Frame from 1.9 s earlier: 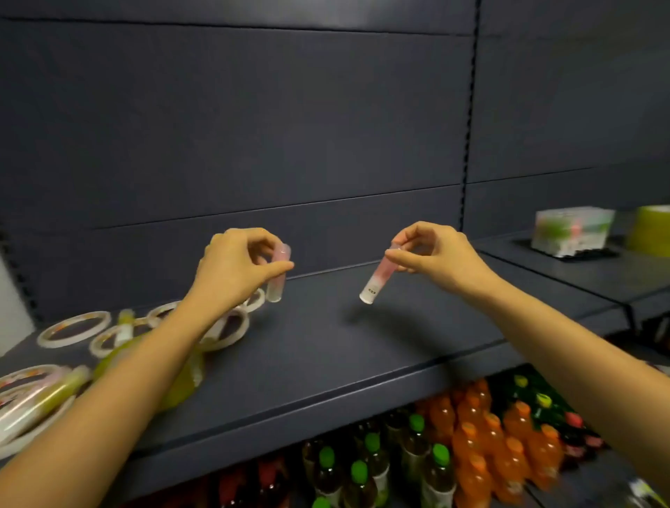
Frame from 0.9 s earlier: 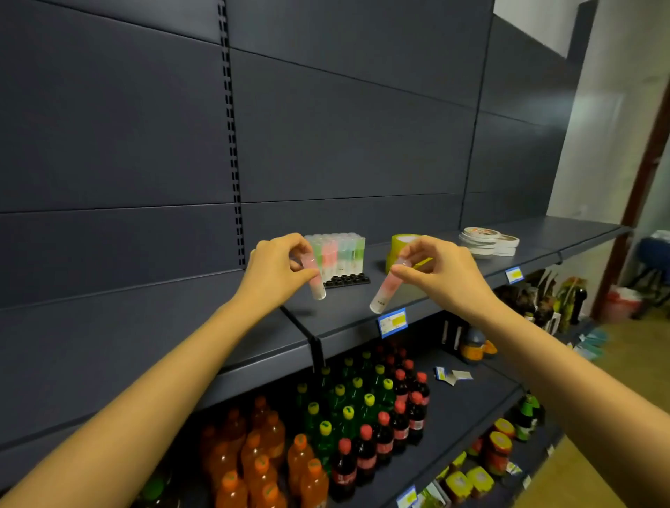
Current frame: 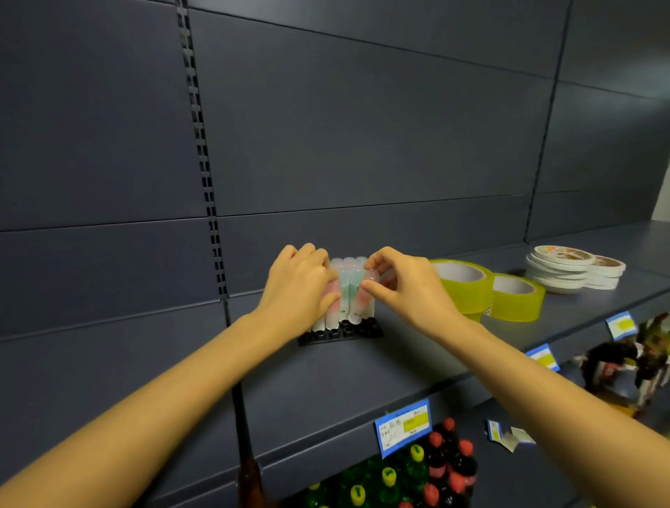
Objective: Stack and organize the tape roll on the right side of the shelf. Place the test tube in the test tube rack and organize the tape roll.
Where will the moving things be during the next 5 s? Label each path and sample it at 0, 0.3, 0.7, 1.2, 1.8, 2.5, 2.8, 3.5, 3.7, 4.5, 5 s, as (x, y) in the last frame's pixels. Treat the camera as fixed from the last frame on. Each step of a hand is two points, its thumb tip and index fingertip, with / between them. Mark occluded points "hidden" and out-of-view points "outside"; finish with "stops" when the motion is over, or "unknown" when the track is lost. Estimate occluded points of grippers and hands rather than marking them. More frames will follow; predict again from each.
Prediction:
pink tube with white base: (363, 296) (355, 296) (348, 301) (348, 301) hidden hidden hidden hidden hidden hidden hidden
purple tube with white base: outside outside outside outside outside outside outside outside outside outside (293, 482)
left hand: (343, 286)/(333, 277) (339, 280)/(333, 270) (267, 264)/(258, 270) outside unknown
right hand: (360, 280)/(366, 267) (344, 280)/(351, 268) (334, 264)/(339, 264) (104, 382)/(98, 366) unknown

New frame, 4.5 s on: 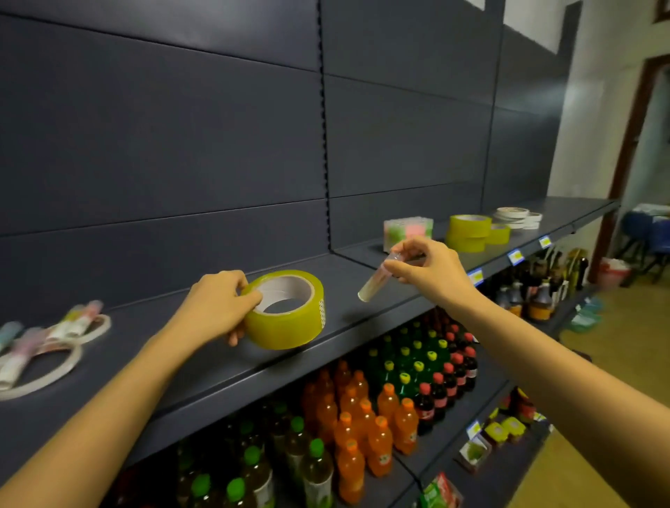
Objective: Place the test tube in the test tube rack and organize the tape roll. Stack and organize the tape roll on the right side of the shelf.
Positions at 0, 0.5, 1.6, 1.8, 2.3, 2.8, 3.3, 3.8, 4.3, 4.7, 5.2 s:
purple tube with white base: (378, 279) (488, 251) (426, 233) (429, 232) (429, 235) (429, 235) hidden hidden hidden hidden hidden
wide yellow tape roll: (284, 309) (413, 277) (421, 229) (436, 220) (501, 205) (497, 217) stops
left hand: (253, 294)/(249, 303) (393, 263)/(388, 270) (405, 219)/(404, 226) (419, 212)/(419, 219) (486, 197)/(480, 205) (484, 204)/(473, 206) (445, 227)/(431, 234) (390, 306)/(376, 332) (218, 408)/(187, 446) outside outside
right hand: (383, 261)/(389, 253) (498, 234)/(499, 230) (428, 215)/(429, 219) (436, 208)/(429, 215) (509, 179)/(502, 183) (512, 185)/(504, 189) (463, 216)/(456, 220) (395, 266)/(380, 270) (238, 330)/(220, 337) (82, 330)/(55, 320) (38, 356)/(20, 351)

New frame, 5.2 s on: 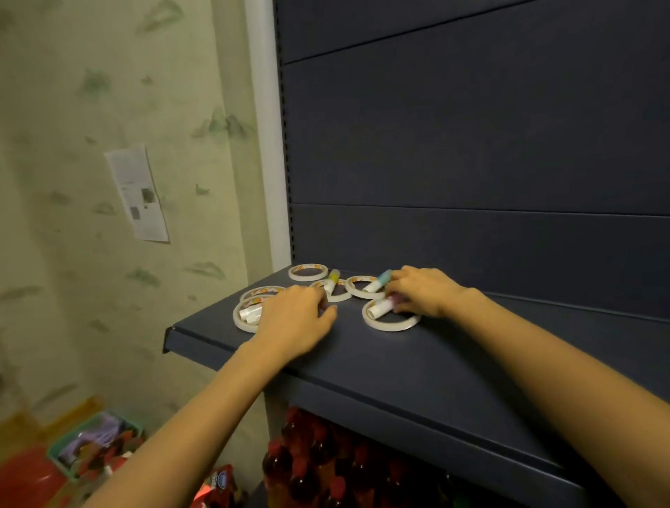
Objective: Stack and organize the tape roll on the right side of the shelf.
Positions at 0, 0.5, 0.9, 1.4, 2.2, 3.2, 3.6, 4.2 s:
purple tube with white base: (386, 306) (448, 289) (543, 335) outside hidden hidden hidden hidden
thin white tape roll: (392, 315) (392, 315) (418, 328) outside hidden hidden hidden hidden
left hand: (336, 298)/(323, 306) (375, 297)/(354, 302) (397, 306)/(388, 304) outside/(656, 364) outside unknown
right hand: (392, 304)/(385, 294) (441, 287)/(455, 277) (548, 314)/(557, 299) outside unknown

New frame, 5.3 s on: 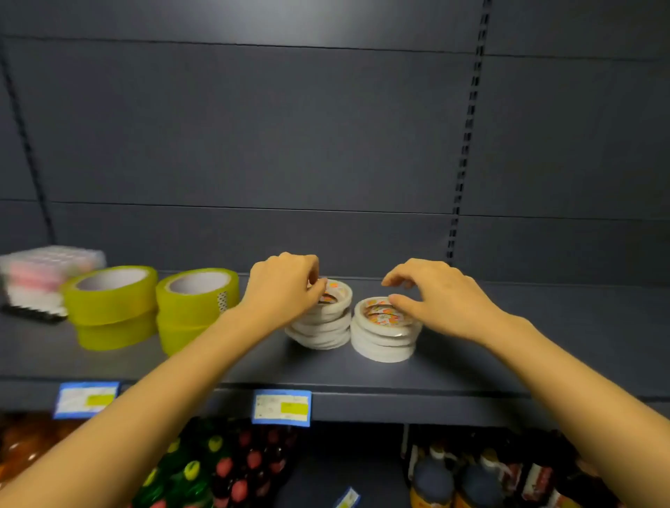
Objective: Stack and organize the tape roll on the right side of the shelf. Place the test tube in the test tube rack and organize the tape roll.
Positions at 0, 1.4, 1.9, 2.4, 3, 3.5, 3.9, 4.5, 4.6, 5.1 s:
left hand: (328, 271)/(315, 271) outside outside outside outside outside outside outside outside outside
right hand: (386, 292)/(378, 279) outside outside outside outside outside outside outside outside outside

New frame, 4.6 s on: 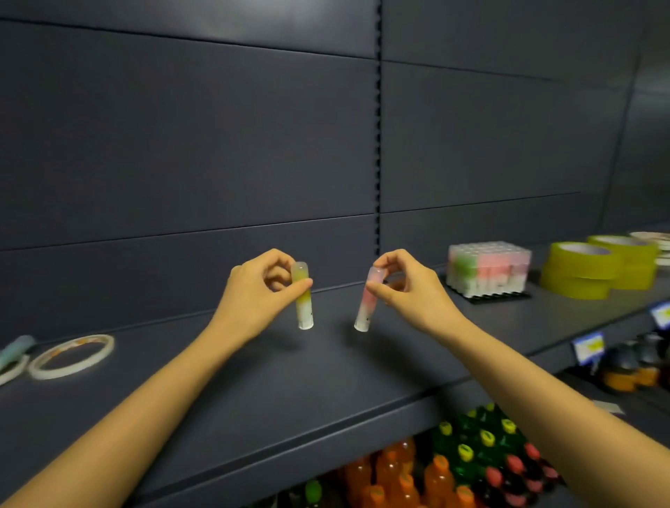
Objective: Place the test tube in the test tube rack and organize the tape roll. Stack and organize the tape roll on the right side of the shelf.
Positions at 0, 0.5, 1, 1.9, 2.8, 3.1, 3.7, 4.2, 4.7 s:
pink tube with white base: (368, 300) (553, 299) (535, 275) (500, 278) hidden hidden hidden hidden hidden
yellow tube with white base: (303, 295) (480, 295) (486, 275) (483, 280) stops
teal tube with white base: (9, 354) (9, 354) (9, 354) (9, 354) (9, 354) (9, 354) (9, 354) (5, 367) (47, 319)
left hand: (310, 282)/(298, 276) (484, 285)/(477, 273) (495, 268)/(485, 261) (480, 264)/(462, 244) (193, 491)/(160, 470) outside outside outside outside
right hand: (367, 280)/(374, 268) (550, 284)/(560, 269) (532, 264)/(540, 253) (502, 250)/(490, 252) (307, 363)/(286, 358) (151, 432)/(134, 427) (15, 362)/(30, 337) outside/(36, 321) (26, 298)/(58, 284)

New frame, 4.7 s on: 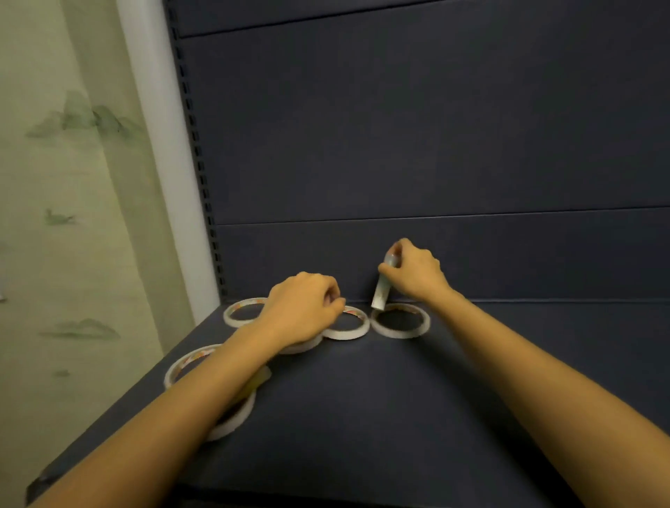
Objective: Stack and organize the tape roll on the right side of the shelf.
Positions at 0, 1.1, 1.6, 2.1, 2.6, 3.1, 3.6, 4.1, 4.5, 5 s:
teal tube with white base: (384, 283) outside outside outside outside outside outside hidden hidden hidden
thin white tape roll: (342, 323) (625, 347) outside outside outside outside hidden outside outside hidden
left hand: (343, 291)/(341, 295) (600, 322)/(587, 330) outside outside outside outside outside outside outside outside
right hand: (379, 263)/(392, 254) outside outside outside outside outside unknown

